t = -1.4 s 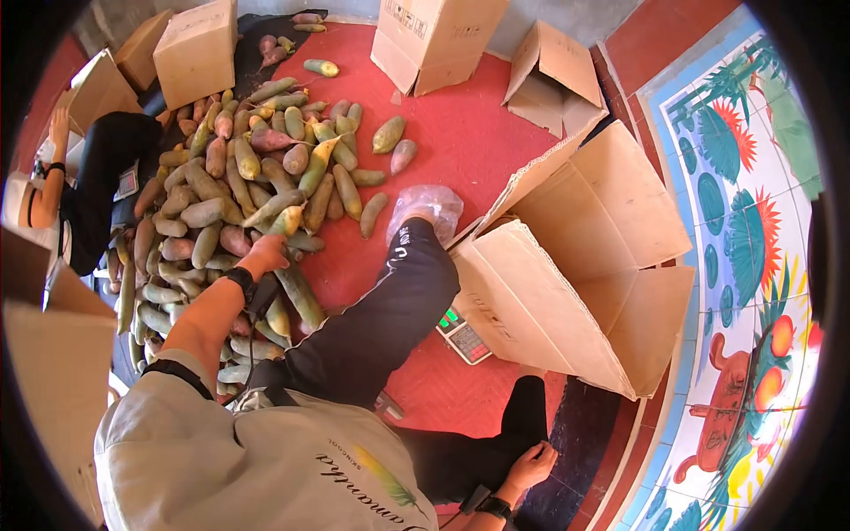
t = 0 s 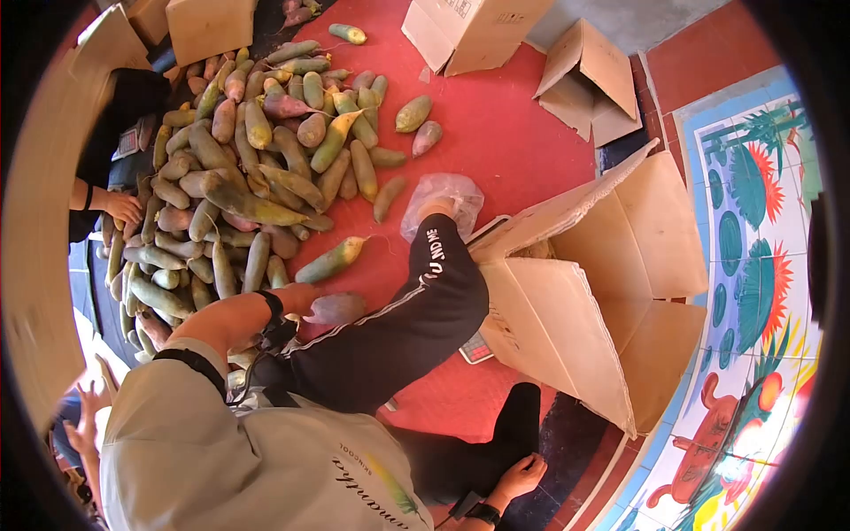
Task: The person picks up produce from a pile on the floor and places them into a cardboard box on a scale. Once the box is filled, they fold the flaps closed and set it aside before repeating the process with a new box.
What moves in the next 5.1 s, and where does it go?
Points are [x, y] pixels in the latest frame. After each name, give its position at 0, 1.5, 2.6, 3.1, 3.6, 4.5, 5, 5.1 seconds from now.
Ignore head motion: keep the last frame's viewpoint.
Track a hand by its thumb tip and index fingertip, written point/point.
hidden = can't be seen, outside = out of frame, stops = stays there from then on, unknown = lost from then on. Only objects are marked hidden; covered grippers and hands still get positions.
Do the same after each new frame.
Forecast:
purple-pink radish: [336, 309] [341, 235] [362, 199] stops
green radish with yellow end: [331, 260] [331, 260] hidden hidden [283, 273] [589, 60] [572, 268] [557, 230]
left hand: [310, 316]/[316, 301] [335, 239]/[323, 223] [359, 263]/[373, 249] [333, 248]/[333, 242] [251, 265]/[257, 257] [620, 54]/[574, 102] [621, 285]/[607, 273] [624, 285]/[614, 269]

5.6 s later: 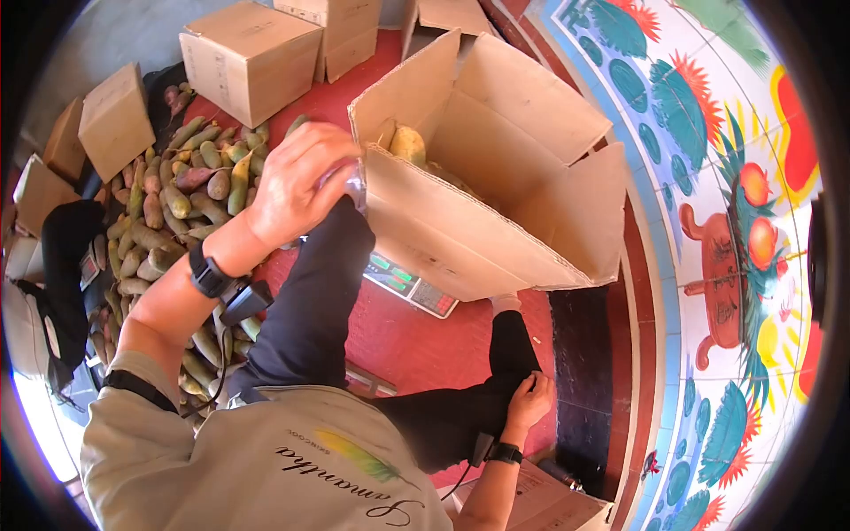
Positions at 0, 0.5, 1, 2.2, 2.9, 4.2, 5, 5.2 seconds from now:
long dull green radish: hidden [220, 319] [221, 320] [222, 225] [411, 150] hidden hidden hidden
left hand: [343, 169]/[354, 152] [211, 272]/[209, 273] [225, 308]/[217, 285] [211, 233]/[194, 215] [388, 143]/[386, 98] [234, 326]/[234, 322] [260, 270]/[265, 264] [263, 260]/[269, 255]
right hand: [533, 378]/[534, 374] [535, 376]/[536, 372] [533, 375]/[535, 372] [533, 379]/[534, 376] [534, 380]/[535, 377] [532, 374]/[533, 371] [561, 391]/[563, 386] [562, 408]/[563, 404]

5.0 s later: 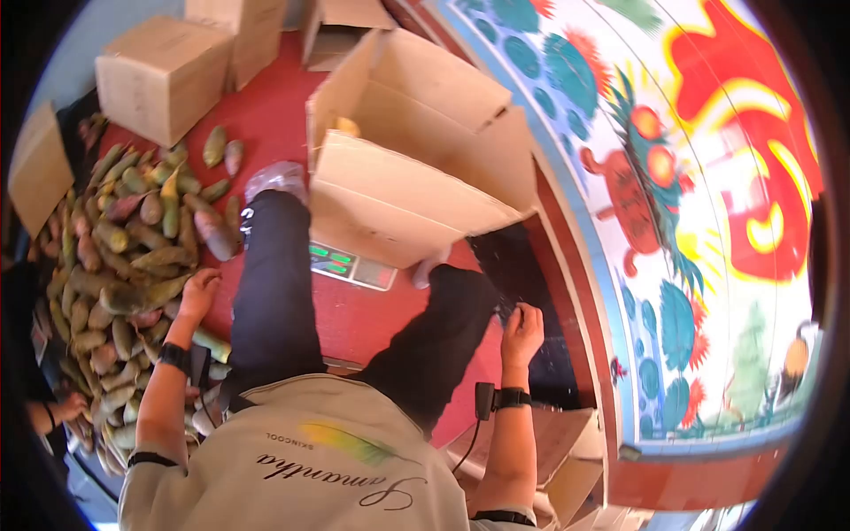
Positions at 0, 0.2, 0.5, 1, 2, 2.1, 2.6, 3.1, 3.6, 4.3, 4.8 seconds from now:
empty open cardboard box: [545, 458] [545, 458] [545, 458] [545, 458] [526, 438] [522, 430] [518, 395] [523, 378] [573, 358] [713, 213] hidden
left hand: [215, 281]/[218, 274] [220, 269]/[224, 262] [223, 237]/[228, 228] [279, 209]/[284, 186] [308, 229]/[315, 197] [308, 228]/[315, 196] [324, 243]/[333, 208] [361, 272]/[378, 241] [408, 340]/[437, 315] [500, 265]/[548, 243] [262, 109]/[217, 27]
right hand: [518, 310]/[518, 306] [522, 328]/[522, 325] [494, 352]/[495, 352] [548, 412]/[563, 407] [555, 441]/[554, 442] [560, 437]/[558, 438] [566, 418]/[567, 425] [589, 421]/[593, 427] [665, 412]/[674, 409] unknown

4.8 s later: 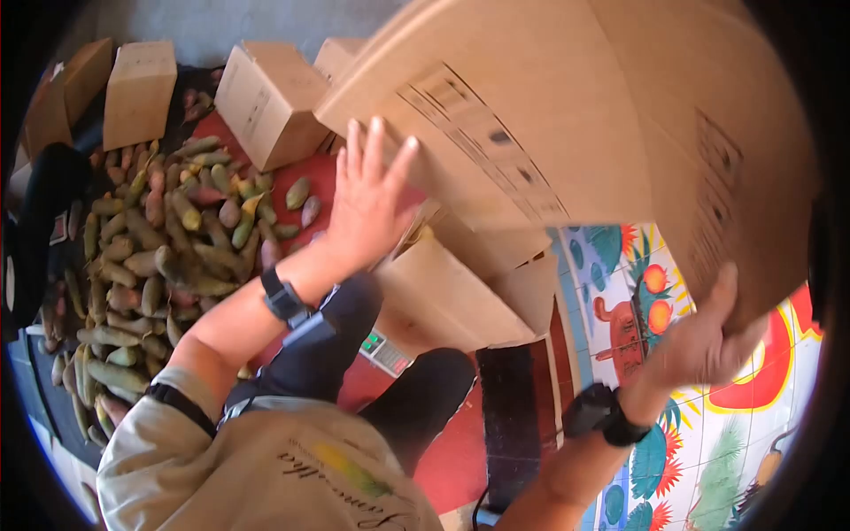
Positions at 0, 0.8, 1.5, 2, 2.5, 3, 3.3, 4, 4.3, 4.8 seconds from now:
open cardboard box with radishes: [458, 285] [458, 285] [458, 285] [458, 285] [458, 285] [458, 285] [458, 285] [467, 264] stops
empty open cardboard box: [571, 133] [354, 133] [346, 170] [359, 165] [348, 158] [333, 152] [333, 143] stops
left hand: [407, 204]/[413, 142] [305, 216]/[294, 203] [276, 203]/[249, 170] [297, 191]/[291, 144] [356, 229]/[376, 205] [358, 178]/[387, 148] [379, 189]/[398, 158] [439, 201]/[420, 198] [434, 204]/[420, 204] [430, 209]/[421, 213]
right hand: [726, 271]/[751, 269] [370, 222]/[368, 203] [354, 234]/[348, 220] [413, 282]/[411, 263] [528, 366]/[532, 360] [520, 373]/[523, 368] [542, 354]/[545, 349] [544, 303]/[536, 314] [538, 302]/[530, 316] [535, 314]/[528, 325]

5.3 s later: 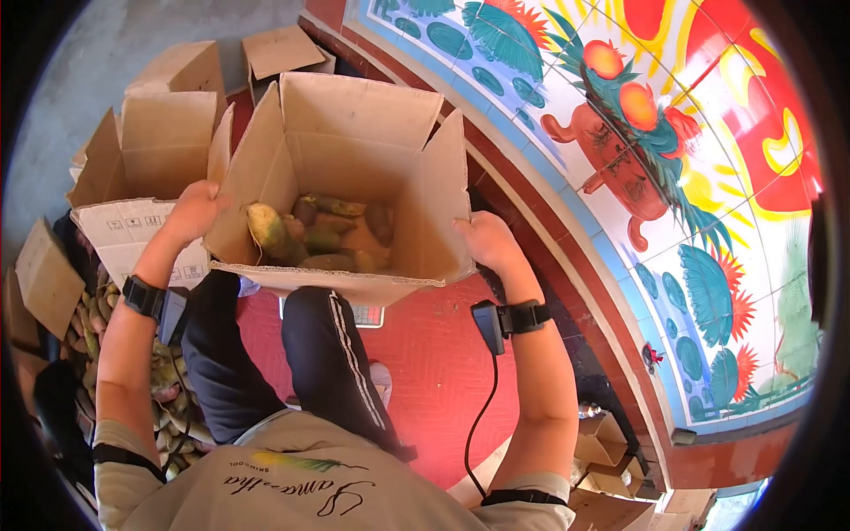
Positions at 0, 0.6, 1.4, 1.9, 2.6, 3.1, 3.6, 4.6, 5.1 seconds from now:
open cardboard box with radishes: [339, 196] [414, 245] [534, 336] [534, 349] [545, 367] [533, 373] [545, 370] stops
empty open cardboard box: [146, 186] [146, 186] [146, 186] [146, 186] [146, 186] [156, 191] [157, 196] [243, 140] [323, 157]
left hand: [225, 200]/[223, 205] [265, 214]/[258, 211] [472, 270]/[465, 266] [483, 296]/[475, 292] [344, 248]/[349, 236] [179, 220]/[180, 182] [141, 219]/[133, 209] [177, 71]/[160, 61] [300, 102]/[290, 93]
right hand: [457, 222]/[465, 236] [525, 320]/[522, 327] [567, 419]/[563, 432] [575, 415]/[572, 429] [602, 424]/[608, 429] [575, 352]/[583, 344] [451, 321]/[458, 314] [446, 331]/[450, 325] [472, 350]/[475, 347]

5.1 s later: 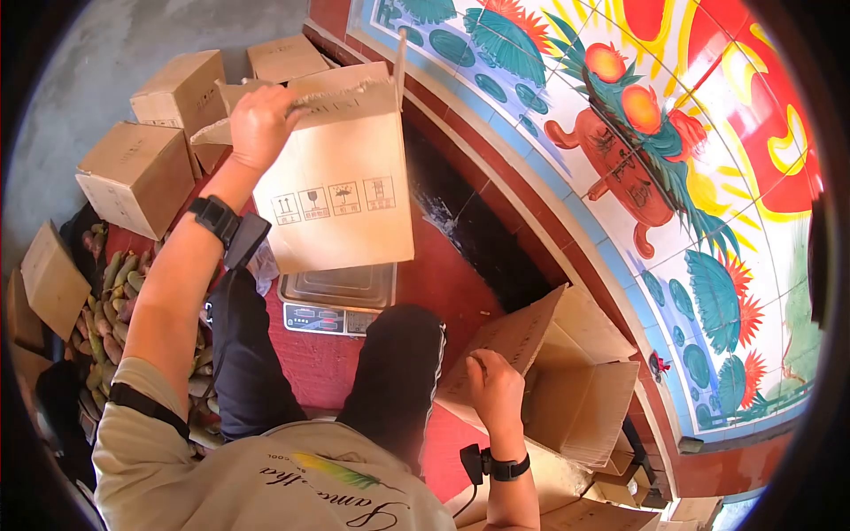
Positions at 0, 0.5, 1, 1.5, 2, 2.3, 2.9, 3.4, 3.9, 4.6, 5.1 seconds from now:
open cardboard box with radishes: [551, 378] [551, 378] [551, 378] [551, 378] [541, 381] [542, 381] [543, 378] [552, 376] [553, 382] [552, 435] [554, 435]
empty open cardboard box: [325, 166] [345, 197] [331, 202] [342, 204] [339, 202] [342, 201] [346, 208] stops
left hand: [300, 111]/[290, 102] [303, 262]/[297, 253] [315, 287]/[308, 277] [314, 284]/[321, 239] [275, 273]/[258, 261] [276, 267]/[257, 256] [275, 276]/[270, 249] [225, 302]/[213, 287] [245, 303]/[242, 277] [241, 298]/[232, 273] [236, 302]/[226, 276]
right hand: [473, 360]/[477, 356] [465, 356]/[469, 353] [457, 362]/[461, 360] [454, 369]/[459, 370] [450, 370]/[455, 369] [451, 371]/[455, 371] [446, 371]/[452, 371] [439, 371]/[440, 375] [449, 386]/[448, 388] [491, 476]/[496, 471] [463, 389]/[466, 387]

